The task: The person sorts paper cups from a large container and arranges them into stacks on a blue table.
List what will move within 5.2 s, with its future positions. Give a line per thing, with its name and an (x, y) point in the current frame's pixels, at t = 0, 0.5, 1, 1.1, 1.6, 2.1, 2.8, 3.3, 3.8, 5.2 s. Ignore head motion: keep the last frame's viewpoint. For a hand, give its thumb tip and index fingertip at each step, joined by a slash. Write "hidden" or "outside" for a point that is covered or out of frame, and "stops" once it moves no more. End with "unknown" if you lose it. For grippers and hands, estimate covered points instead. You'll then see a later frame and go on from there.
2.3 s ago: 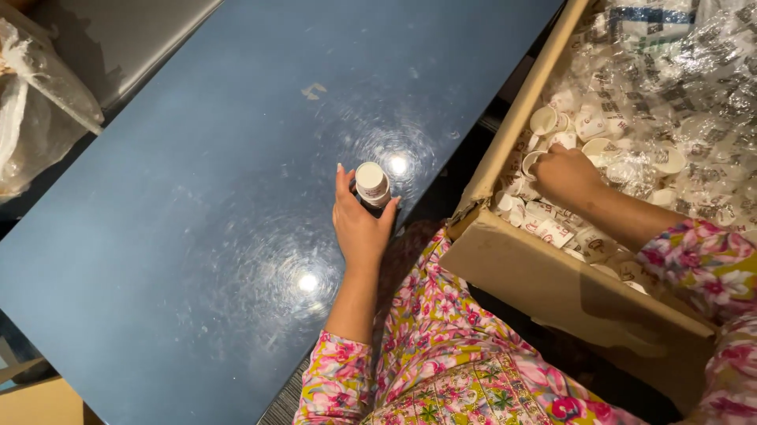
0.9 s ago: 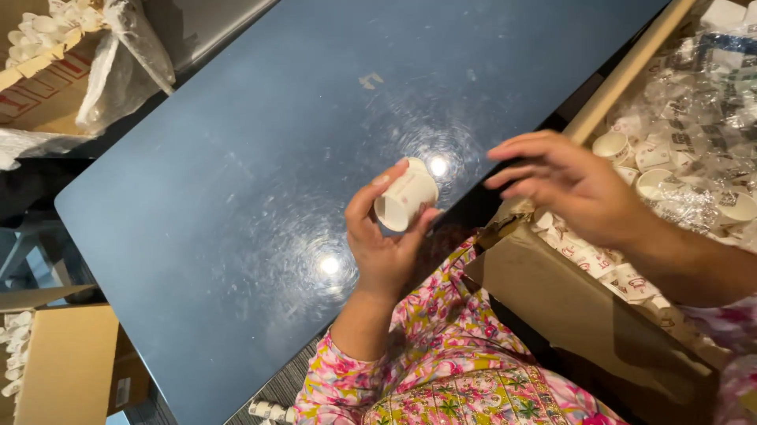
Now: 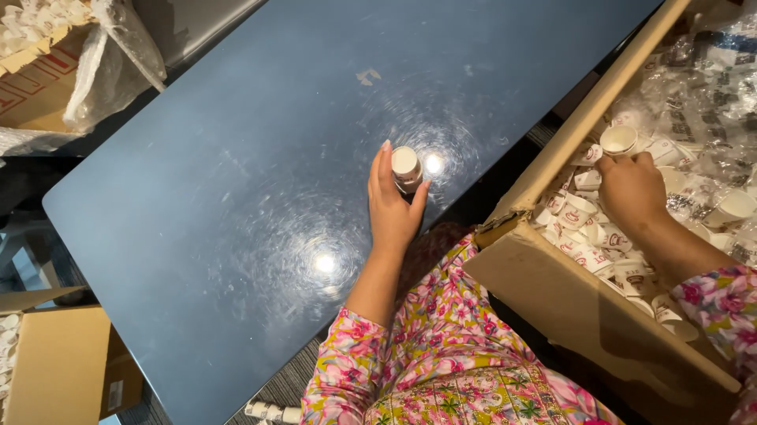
white paper cup: hidden (583, 169) (414, 149) (418, 149) (414, 158) (409, 158) hidden hidden hidden hidden
white paper cup: hidden hidden hidden hidden hidden hidden hidden hidden (572, 130) (411, 157)
left hand: (425, 182)/(389, 145) (432, 188)/(382, 152) stops
right hand: (609, 183)/(603, 170) (605, 160)/(590, 151) (420, 147)/(413, 138) (422, 150)/(416, 142) (437, 170)/(421, 162) (586, 156)/(601, 154) (437, 170)/(424, 142) (605, 158)/(612, 160) (585, 133)/(595, 118) (561, 189)/(569, 176)

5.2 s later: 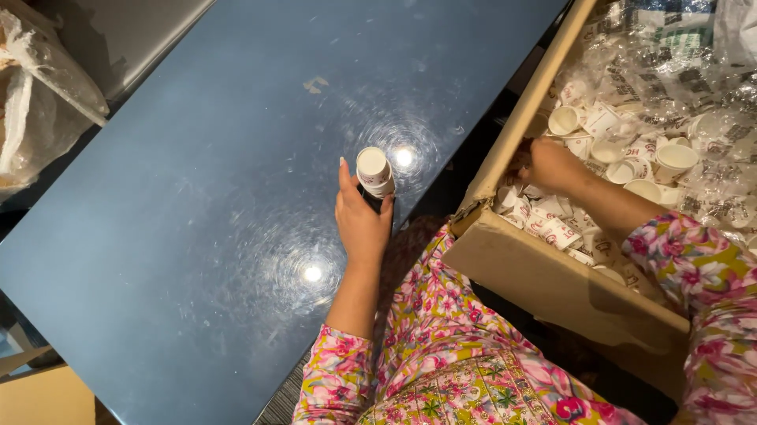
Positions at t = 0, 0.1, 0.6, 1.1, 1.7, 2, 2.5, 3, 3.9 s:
white paper cup: hidden (534, 155) (378, 156) (377, 173) (365, 161) (365, 161) hidden hidden hidden
white paper cup: hidden hidden hidden hidden hidden (538, 151) (375, 163) (370, 165) hidden
white paper cup: hidden hidden hidden hidden hidden hidden hidden (521, 187) (374, 157)
left hand: (390, 197)/(338, 164) (389, 198)/(337, 164) (390, 198)/(338, 163) (398, 199)/(368, 167) (387, 193)/(341, 163) (389, 194)/(343, 164) (389, 197)/(341, 165) (394, 200)/(337, 166) (388, 200)/(333, 165)
right hand: (521, 176)/(527, 163) (528, 174)/(529, 154) (391, 178)/(384, 151) (418, 190)/(389, 174) (516, 184)/(525, 176) (539, 167)/(540, 138) (373, 185)/(365, 147) (520, 190)/(518, 182) (376, 140)/(379, 136)

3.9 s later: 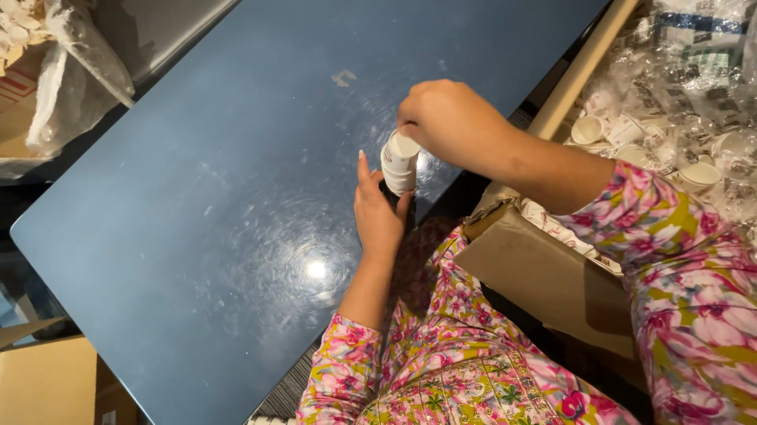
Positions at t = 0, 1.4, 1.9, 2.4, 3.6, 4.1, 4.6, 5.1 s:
tall stack of paper cups: (400, 174) (400, 174) (400, 174) (400, 174) (320, 182) (267, 201) (262, 189) (262, 189)
white paper cup: hidden (546, 145) (391, 129) (403, 137) (313, 174) (252, 190) (243, 179) (243, 179)
left hand: (409, 194)/(357, 156) (410, 195)/(353, 159) (411, 199)/(359, 162) (409, 199)/(371, 162) (348, 183)/(280, 157) (300, 194)/(204, 198) (468, 210)/(446, 182) (570, 231)/(590, 217)
right hand: (404, 131)/(407, 128) (562, 163)/(524, 144) (392, 148)/(373, 94) (411, 159)/(409, 133) (496, 178)/(490, 140) (499, 179)/(491, 146) (689, 145)/(702, 106) (612, 228)/(610, 211)

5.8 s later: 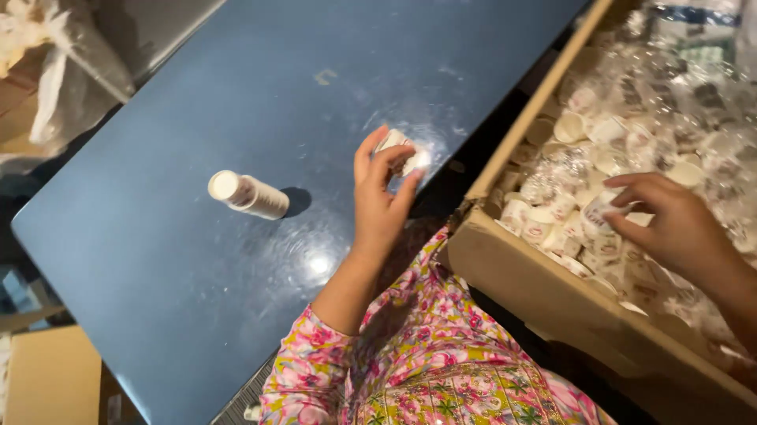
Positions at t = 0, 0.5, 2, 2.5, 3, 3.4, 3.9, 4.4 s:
white paper cup: (396, 151) (330, 200) hidden hidden hidden hidden hidden hidden
white paper cup: (604, 210) (321, 196) (333, 190) hidden hidden hidden hidden hidden
white paper cup: hidden hidden (538, 161) (359, 182) (334, 193) (346, 188) hidden hidden
white paper cup: hidden hidden hidden hidden (553, 198) (415, 152) (350, 186) (350, 186)
left hand: (416, 171)/(406, 150) (346, 206)/(290, 183) (445, 220)/(425, 192) (382, 181)/(339, 163) (354, 191)/(324, 175) (362, 196)/(313, 172) (368, 200)/(312, 169) (362, 198)/(345, 169)
right hand: (604, 216)/(618, 210) (338, 202)/(314, 180) (547, 175)/(565, 184) (557, 184)/(558, 179) (550, 212)/(542, 190) (425, 167)/(410, 133) (380, 188)/(347, 163) (537, 241)/(524, 217)

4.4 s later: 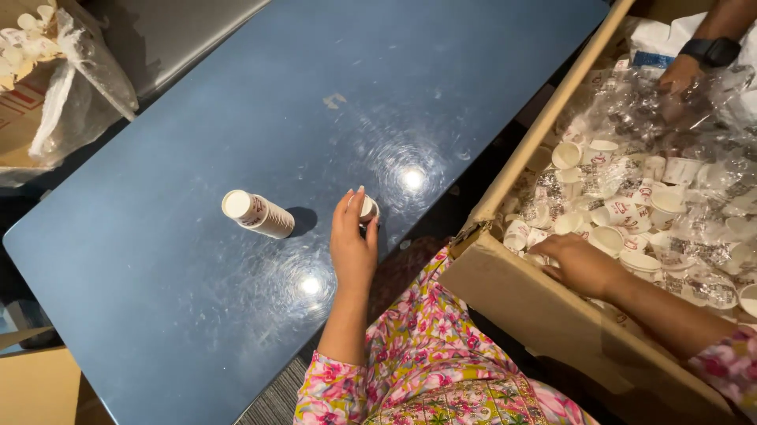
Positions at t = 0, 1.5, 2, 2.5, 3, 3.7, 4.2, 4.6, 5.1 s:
white paper cup: hidden (330, 188) (334, 198) (323, 211) (359, 206) (362, 209) hidden hidden hidden
white paper cup: hidden hidden hidden hidden (555, 268) (548, 268) (345, 206) (350, 205) (343, 210)
left hand: (375, 219)/(360, 189) (353, 188)/(331, 188) (359, 198)/(315, 184) (337, 217)/(295, 205) (369, 220)/(354, 191) (562, 305)/(553, 258) (355, 209)/(343, 180) (359, 217)/(344, 188) (408, 236)/(380, 215)
right hand: (544, 269)/(531, 244) (551, 294)/(542, 265) (557, 294)/(540, 279) (561, 272)/(547, 255) (560, 265)/(549, 245) (585, 293)/(593, 273) (599, 259)/(596, 241) (597, 254)/(593, 237) (592, 247)/(592, 238)

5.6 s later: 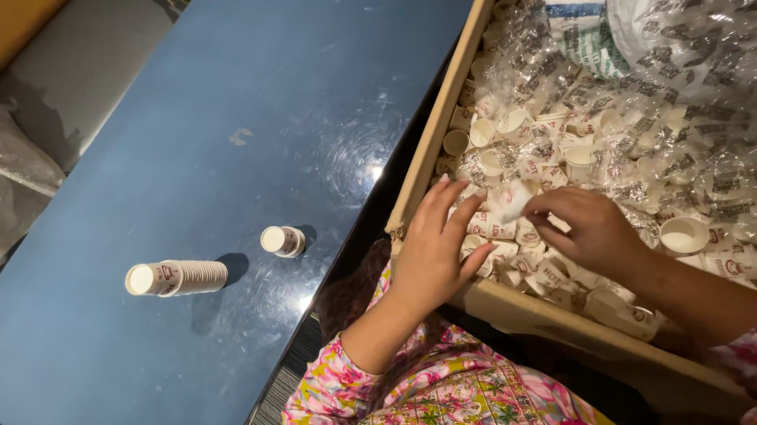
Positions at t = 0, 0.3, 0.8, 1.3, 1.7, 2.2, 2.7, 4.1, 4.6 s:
white paper cup: (511, 202) (507, 221) (264, 236) (277, 236) (287, 234) (290, 238) (290, 238) hidden hidden
white paper cup: hidden hidden hidden hidden hidden (533, 197) (513, 185) (290, 215) (290, 215)
white paper cup: hidden hidden hidden hidden hidden hidden hidden (545, 179) (480, 275)
left hand: (486, 242)/(482, 199) (491, 248)/(490, 208) (289, 245)/(257, 225) (282, 232)/(258, 221) (312, 226)/(272, 203) (525, 244)/(504, 179) (508, 205)/(496, 166) (327, 213)/(271, 205) (487, 295)/(504, 278)
right hand: (533, 223)/(527, 213) (529, 250)/(521, 226) (508, 245)/(494, 227) (535, 247)/(530, 237) (543, 230)/(528, 224) (535, 219)/(536, 172) (547, 193)/(547, 154) (543, 197)/(553, 178) (520, 298)/(521, 263)

